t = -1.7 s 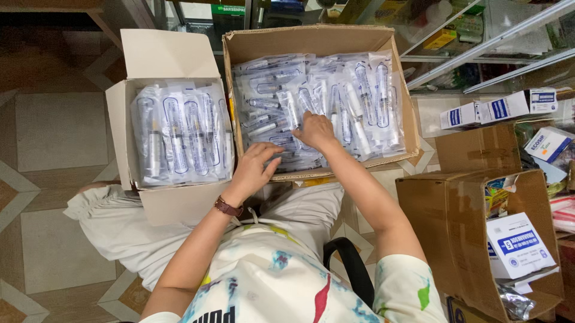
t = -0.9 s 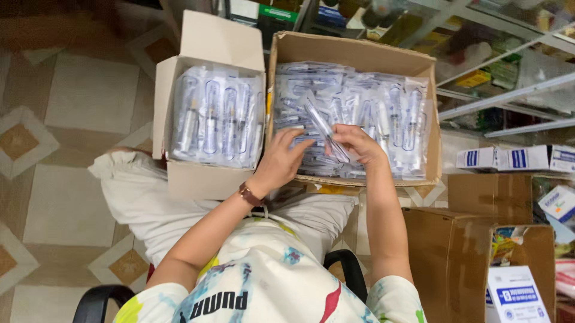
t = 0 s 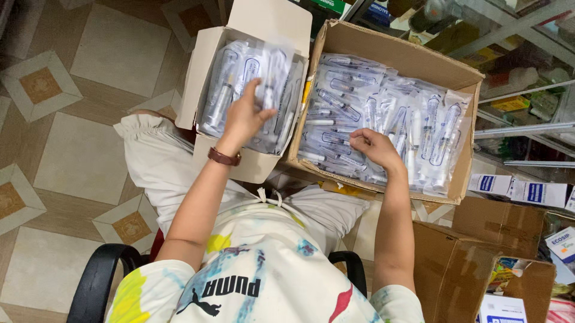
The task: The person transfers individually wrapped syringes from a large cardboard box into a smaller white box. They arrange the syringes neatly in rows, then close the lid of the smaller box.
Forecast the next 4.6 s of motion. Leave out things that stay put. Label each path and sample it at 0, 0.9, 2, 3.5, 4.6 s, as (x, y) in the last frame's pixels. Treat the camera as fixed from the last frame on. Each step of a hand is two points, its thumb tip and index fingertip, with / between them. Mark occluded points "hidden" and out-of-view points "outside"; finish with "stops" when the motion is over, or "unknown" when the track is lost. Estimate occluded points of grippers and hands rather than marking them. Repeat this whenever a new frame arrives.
wrapped syringe: (272, 85) (262, 97) (268, 100) stops
wrapped syringe: (429, 126) (429, 126) (429, 126) (428, 120) (399, 132)
left hand: (275, 113)/(260, 81) (269, 138)/(267, 111) (267, 132)/(267, 101) (338, 153)/(343, 140) (336, 146)/(335, 139)
right hand: (351, 142)/(352, 137) (350, 148)/(353, 141) (351, 148)/(354, 140) (407, 146)/(417, 145) (390, 136)/(405, 126)

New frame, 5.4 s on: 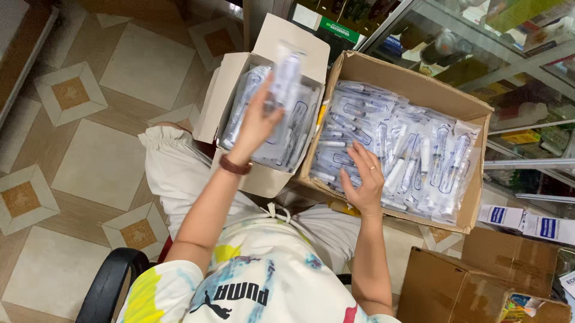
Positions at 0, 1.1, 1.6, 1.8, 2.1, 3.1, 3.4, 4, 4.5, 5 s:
wrapped syringe: (283, 85) (250, 96) (242, 103) (242, 103) (242, 103) (242, 103) (242, 103) hidden hidden hidden
wrapped syringe: (439, 154) (439, 154) (439, 154) (439, 154) (434, 146) (372, 144) (305, 105) (253, 105) (257, 103) (248, 106)
left hand: (283, 112)/(271, 73) (252, 113)/(252, 90) (331, 153)/(340, 139) (358, 178)/(368, 167) (352, 179)/(358, 169) (359, 172)/(362, 136) (301, 139)/(295, 107) (252, 122)/(254, 103) (257, 122)/(251, 96) (347, 159)/(357, 142)
right hand: (343, 168)/(350, 150) (343, 167)/(344, 156) (371, 158)/(373, 149) (409, 154)/(415, 145) (408, 160)/(424, 156) (373, 150)/(368, 140) (355, 155)/(353, 148) (338, 159)/(339, 150) (337, 161)/(338, 152) (353, 156)/(355, 147)

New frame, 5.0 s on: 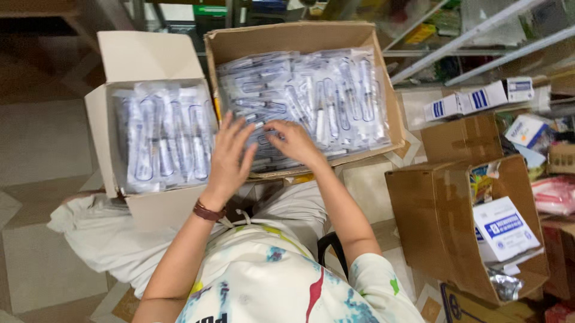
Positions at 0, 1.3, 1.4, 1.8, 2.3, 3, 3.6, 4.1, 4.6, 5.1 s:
wrapped syringe: hidden (337, 86) (323, 90) (241, 123) (198, 136) (160, 128) (169, 127) stops
left hand: (253, 146)/(252, 126) (275, 154)/(274, 140) (274, 153)/(272, 138) (255, 144)/(252, 131) (193, 143)/(193, 151) (181, 147)/(168, 125) (174, 145)/(162, 116) (183, 139)/(173, 115) (197, 138)/(175, 111) (272, 148)/(272, 130)
right hand: (267, 137)/(266, 127) (337, 100)/(334, 97) (331, 109)/(325, 100) (270, 147)/(264, 131) (254, 149)/(247, 140) (251, 153)/(243, 145) (251, 152)/(243, 144) (252, 151)/(245, 143) (257, 145)/(250, 138) (343, 100)/(350, 90)

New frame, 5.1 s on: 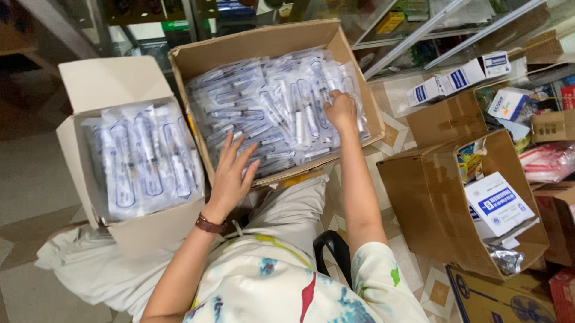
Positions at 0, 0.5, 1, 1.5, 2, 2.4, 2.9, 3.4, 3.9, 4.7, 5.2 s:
wrapped syringe: (334, 92) (335, 93) (328, 89) (238, 130) (152, 153) (171, 147) stops
wrapped syringe: hidden hidden hidden hidden hidden hidden hidden (342, 108) (342, 108) (350, 101) (331, 96)
left hand: (256, 163)/(254, 146) (255, 166)/(254, 154) (254, 165)/(253, 154) (246, 156)/(237, 144) (172, 163)/(138, 144) (186, 162)/(154, 138) (197, 160)/(187, 138) (178, 161)/(139, 146) (176, 150)/(135, 143) (255, 163)/(251, 147) (253, 163)/(249, 148)
right hand: (325, 105)/(330, 94) (323, 111)/(333, 98) (329, 100)/(334, 99) (261, 156)/(256, 152) (252, 154)/(246, 153) (250, 157)/(245, 155) (250, 158)/(244, 156) (250, 156)/(244, 154) (250, 153)/(245, 151) (326, 121)/(340, 104) (326, 105)/(335, 97)

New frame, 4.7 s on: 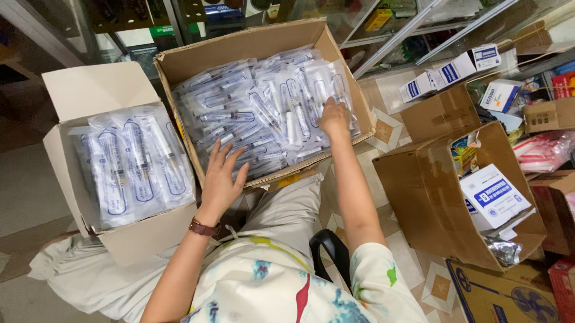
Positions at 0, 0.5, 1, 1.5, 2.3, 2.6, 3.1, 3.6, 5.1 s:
wrapped syringe: (341, 100) (322, 96) (202, 169) (94, 161) (160, 154) (156, 155) (165, 152) (148, 156) (133, 156)
left hand: (247, 165)/(243, 149) (246, 165)/(241, 151) (223, 173)/(210, 148) (135, 153)/(127, 147) (178, 162)/(159, 138) (176, 164)/(154, 139) (180, 161)/(163, 138) (159, 161)/(135, 134) (222, 159)/(221, 145)
right hand: (319, 122)/(332, 104) (318, 105)/(326, 97) (239, 157)/(220, 142) (197, 168)/(184, 136) (240, 155)/(237, 140) (241, 155)/(237, 140) (238, 156)/(234, 141) (239, 156)/(235, 142) (298, 108)/(300, 102)

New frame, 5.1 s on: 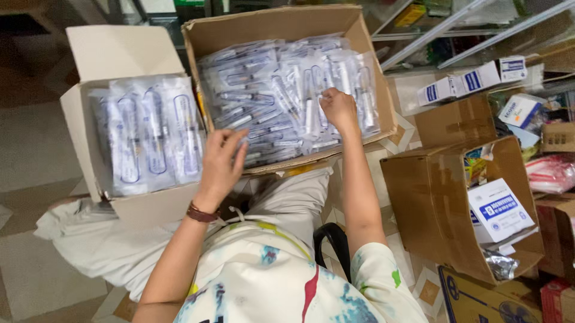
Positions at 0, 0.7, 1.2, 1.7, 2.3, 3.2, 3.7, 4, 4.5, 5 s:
wrapped syringe: (365, 94) (361, 91) (354, 86) (280, 93) (210, 139) (155, 131) (162, 125) (167, 125) (167, 125) hidden
left hand: (245, 146)/(246, 131) (266, 148)/(269, 136) (266, 146)/(268, 136) (239, 126)/(255, 119) (203, 160)/(206, 136) (167, 158)/(153, 136) (187, 148)/(164, 122) (196, 133)/(186, 111) (197, 136)/(178, 112) (196, 136)/(175, 112)
right hand: (321, 100)/(324, 94) (333, 106)/(350, 90) (342, 94)/(347, 91) (305, 113)/(306, 107) (248, 138)/(238, 131) (258, 130)/(254, 122) (259, 130)/(254, 121) (260, 130)/(255, 121) (258, 132)/(254, 123) (262, 130)/(258, 120)

